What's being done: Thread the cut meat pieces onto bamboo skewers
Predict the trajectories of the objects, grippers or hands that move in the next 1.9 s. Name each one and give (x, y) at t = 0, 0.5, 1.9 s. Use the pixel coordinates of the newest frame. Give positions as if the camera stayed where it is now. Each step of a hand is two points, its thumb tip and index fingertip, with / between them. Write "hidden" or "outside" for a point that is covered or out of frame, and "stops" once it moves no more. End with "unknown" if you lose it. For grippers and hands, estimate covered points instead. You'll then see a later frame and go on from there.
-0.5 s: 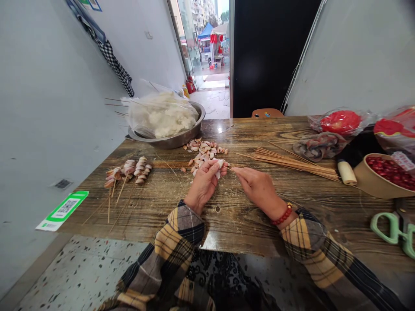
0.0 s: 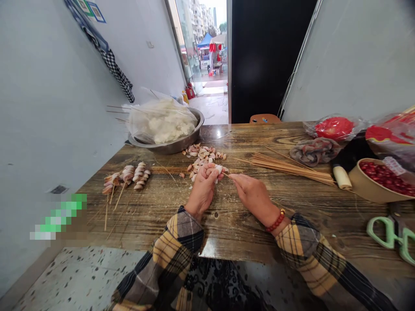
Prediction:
left hand: (220, 170)/(215, 167) (218, 169)/(216, 167) (213, 167)/(219, 175)

